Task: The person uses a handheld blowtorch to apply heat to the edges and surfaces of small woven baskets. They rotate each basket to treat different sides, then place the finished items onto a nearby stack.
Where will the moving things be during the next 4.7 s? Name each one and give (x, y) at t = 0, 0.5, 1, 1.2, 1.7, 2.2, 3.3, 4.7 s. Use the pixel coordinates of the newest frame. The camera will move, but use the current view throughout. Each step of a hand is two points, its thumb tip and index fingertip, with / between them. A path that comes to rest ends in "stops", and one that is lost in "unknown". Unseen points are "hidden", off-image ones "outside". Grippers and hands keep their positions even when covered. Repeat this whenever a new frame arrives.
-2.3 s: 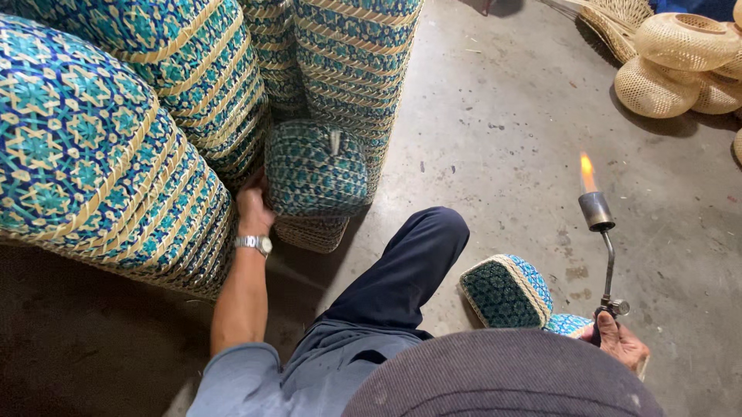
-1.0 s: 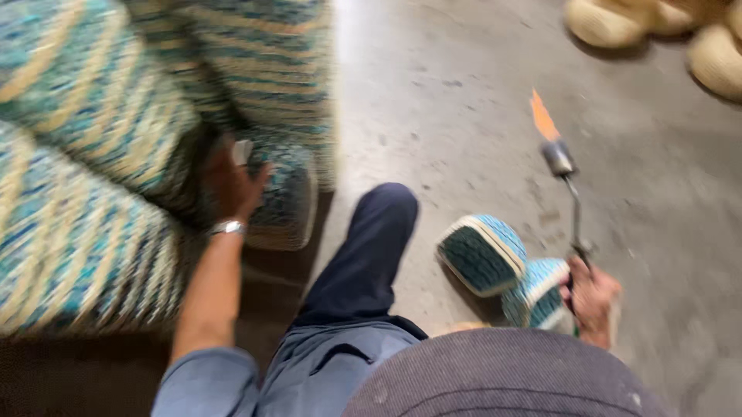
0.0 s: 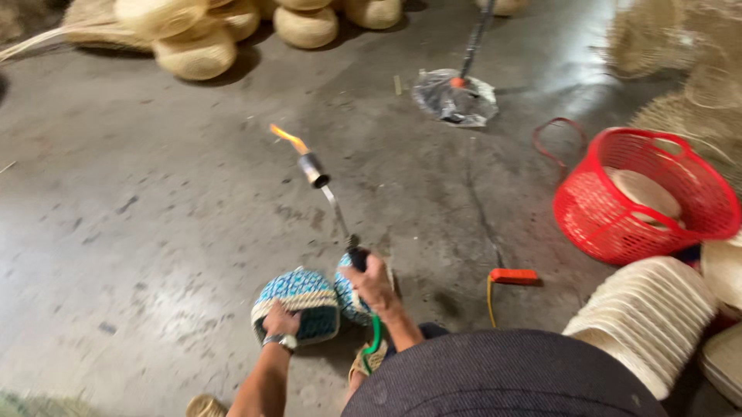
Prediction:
handheld gas blowtorch: (335, 208) (316, 235) (299, 257) (293, 263) (303, 255) (333, 211) (333, 212) (279, 254)
blue woven domed lid with loop: (301, 317) (311, 327) (314, 344) (308, 354) (234, 342) (102, 274) (47, 250) (96, 328)
blue woven square basket: (298, 290) (320, 287) (309, 301) (293, 310) (249, 395) stops
left hand: (279, 294)/(282, 296) (299, 294)/(307, 296) (287, 298)/(302, 305) (287, 301)/(306, 304) (194, 325)/(207, 334) outside/(12, 307) outside outside
right hand: (340, 271)/(347, 272) (319, 300)/(348, 285) (306, 313)/(342, 285) (303, 307)/(335, 286) (325, 284)/(334, 279) (358, 251)/(371, 262) (374, 266)/(385, 280) (349, 274)/(360, 285)

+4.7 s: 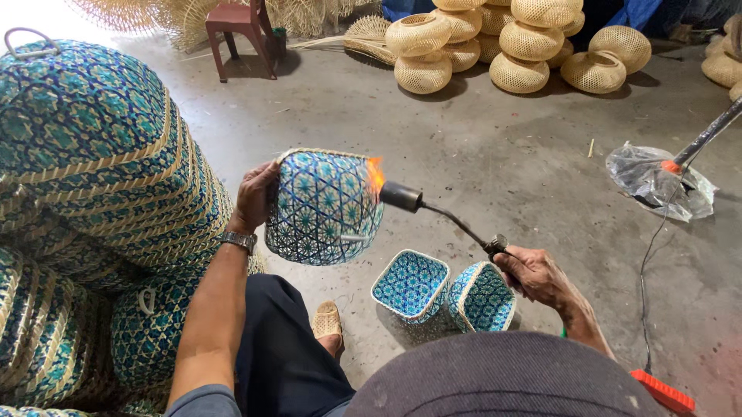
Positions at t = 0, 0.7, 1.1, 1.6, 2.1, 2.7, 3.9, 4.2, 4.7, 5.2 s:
handheld gas blowtorch: (446, 215) (448, 230) (445, 227) (434, 220) (429, 225) (433, 232) (453, 242) (424, 236) (435, 215) (448, 189)
blue woven domed lid with loop: (325, 206) (322, 204) (325, 210) (332, 222) (341, 217) (338, 212) (340, 199) (347, 203) (320, 185) (341, 191)
left hand: (272, 161)/(290, 163) (273, 165)/(291, 162) (283, 177)/(300, 174) (317, 195)/(322, 195) (307, 201)/(317, 194) (294, 202)/(305, 193) (283, 191)/(291, 187) (322, 191)/(328, 185) (343, 226)/(352, 222) (353, 252)/(351, 252)
right hand: (498, 254)/(501, 271) (495, 266)/(505, 286) (500, 262)/(503, 281) (485, 247)/(489, 263) (476, 256)/(477, 264) (480, 265)/(484, 280) (492, 262)/(501, 283) (480, 262)/(479, 269) (479, 248)/(483, 252) (479, 218)/(492, 228)

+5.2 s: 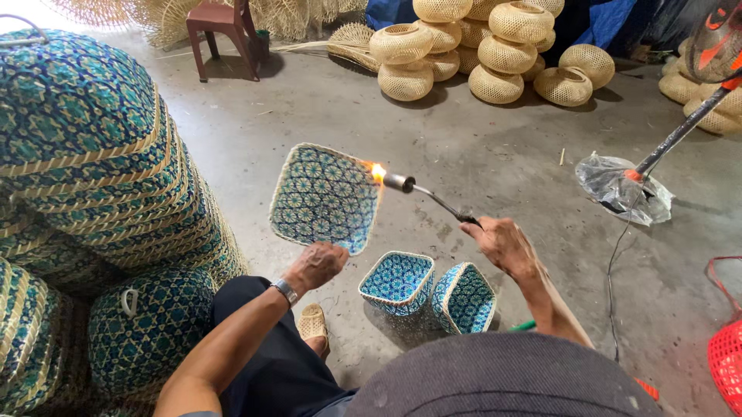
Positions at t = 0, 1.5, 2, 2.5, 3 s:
handheld gas blowtorch: (432, 197) (428, 204) (380, 266) (377, 264) (387, 253)
blue woven domed lid with loop: (326, 198) (382, 288) (356, 232) (334, 212) (314, 208)
left hand: (338, 259)/(336, 259) (337, 280)/(345, 284) (330, 260)/(332, 251) (319, 256)/(311, 244) (311, 253)/(304, 246)
right hand: (462, 225)/(474, 235) (443, 249)/(454, 250) (407, 290)/(417, 290) (407, 286)/(420, 288) (416, 281)/(426, 281)

